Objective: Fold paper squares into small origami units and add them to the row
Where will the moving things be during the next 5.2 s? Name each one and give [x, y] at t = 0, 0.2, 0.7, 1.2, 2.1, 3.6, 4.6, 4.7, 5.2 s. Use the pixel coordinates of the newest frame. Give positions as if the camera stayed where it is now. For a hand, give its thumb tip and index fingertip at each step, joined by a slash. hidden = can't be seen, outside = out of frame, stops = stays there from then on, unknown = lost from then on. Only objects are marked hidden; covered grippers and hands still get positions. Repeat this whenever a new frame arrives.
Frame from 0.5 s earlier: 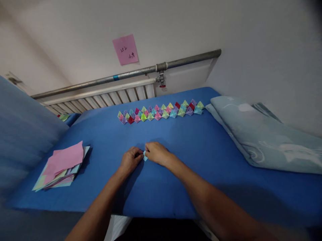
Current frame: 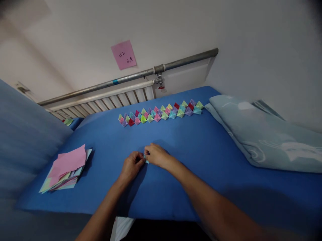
light blue origami paper boat: [146, 159] [145, 156] [143, 154] [139, 145] [144, 143] [145, 139] [150, 144] stops
left hand: [143, 159]/[143, 160] [143, 156]/[142, 158] [143, 152]/[141, 151] [137, 145]/[137, 146] [144, 141]/[143, 141] [145, 139]/[143, 142] [146, 146]/[149, 146] stops
right hand: [148, 155]/[145, 157] [146, 155]/[144, 155] [143, 153]/[142, 147] [138, 149]/[139, 149] [145, 145]/[148, 147] [147, 141]/[148, 140] [153, 145]/[150, 146] stops

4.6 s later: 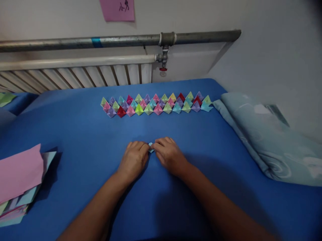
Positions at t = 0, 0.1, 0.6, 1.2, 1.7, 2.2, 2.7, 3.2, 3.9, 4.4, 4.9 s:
left hand: [146, 150]/[150, 150] [147, 151]/[151, 150] [148, 149]/[150, 148] [147, 145]/[147, 148] [148, 144]/[146, 149] [148, 143]/[146, 148] [147, 145]/[145, 146] [146, 145]/[144, 146] [146, 146]/[152, 145] [146, 154]/[150, 144] [143, 158]/[148, 147]
right hand: [155, 149]/[151, 149] [156, 150]/[152, 149] [156, 149]/[154, 151] [155, 144]/[155, 148] [155, 144]/[157, 148] stops

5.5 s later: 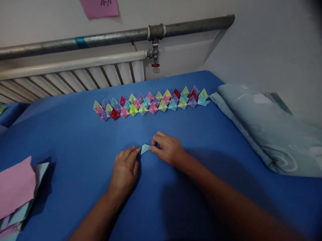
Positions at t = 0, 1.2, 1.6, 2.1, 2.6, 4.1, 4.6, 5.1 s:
light blue origami paper boat: [145, 149] [143, 150] [142, 145] [139, 148] [140, 154] [141, 159] [138, 154] [135, 150]
left hand: [135, 156]/[141, 148] [139, 148]/[142, 149] [131, 143]/[134, 143] [139, 148]/[136, 143] [132, 150]/[138, 144] [137, 154]/[138, 162] [136, 151]/[138, 149] [134, 149]/[129, 148]
right hand: [151, 146]/[153, 147] [148, 146]/[145, 150] [153, 140]/[151, 143] [149, 145]/[146, 149] [143, 148]/[143, 151] [145, 153]/[142, 158] [142, 150]/[141, 151] [139, 156]/[139, 149]

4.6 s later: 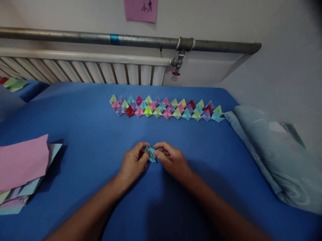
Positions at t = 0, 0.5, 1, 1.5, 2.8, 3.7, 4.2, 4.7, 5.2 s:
light blue origami paper boat: [151, 154] [148, 149] [150, 149] [153, 150] [151, 161] [151, 161] [154, 156] stops
left hand: [149, 151]/[151, 149] [149, 149]/[143, 146] [153, 152]/[150, 145] [152, 150]/[151, 146] [149, 154]/[153, 154] [150, 153]/[151, 156] [150, 153]/[151, 149] [141, 156]/[148, 156] [147, 163]/[153, 157]
right hand: [156, 151]/[154, 152] [151, 157]/[153, 149] [155, 151]/[155, 146] [158, 150]/[154, 146] [155, 154]/[153, 159] [155, 153]/[154, 157] [157, 151]/[158, 157] [164, 157]/[156, 157] [160, 160]/[154, 159]

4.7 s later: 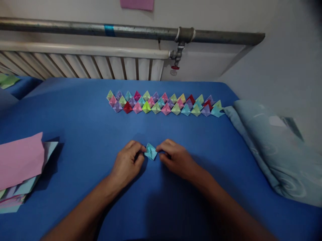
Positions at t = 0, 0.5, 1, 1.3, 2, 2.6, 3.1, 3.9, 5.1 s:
left hand: [139, 153]/[146, 152] [145, 159]/[152, 153] [145, 158]/[152, 156] [148, 159]/[152, 157] [150, 160]/[152, 157] [146, 159]/[153, 156] [148, 149]/[147, 150] [146, 148]/[146, 148] [152, 156]/[154, 156]
right hand: [163, 153]/[155, 153] [159, 156]/[153, 155] [163, 158]/[152, 155] [159, 159]/[153, 155] [157, 159]/[153, 156] [162, 159]/[153, 156] [154, 150]/[152, 149] [158, 149]/[156, 148] [158, 145]/[159, 152]

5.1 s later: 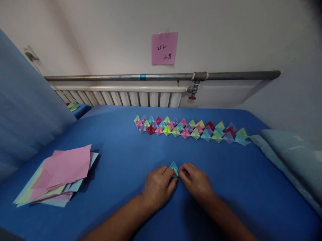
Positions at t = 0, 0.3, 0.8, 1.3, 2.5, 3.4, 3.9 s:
light blue origami paper boat: [174, 169] [172, 166] [134, 133] [132, 128] [134, 126] stops
left hand: [174, 177]/[176, 177] [171, 173]/[171, 175] [133, 137]/[134, 139] [131, 130]/[130, 128] [132, 129]/[133, 127] stops
right hand: [180, 168]/[180, 175] [180, 165]/[180, 171] [181, 159]/[180, 164] [180, 158]/[179, 162] [178, 158]/[177, 163] stops

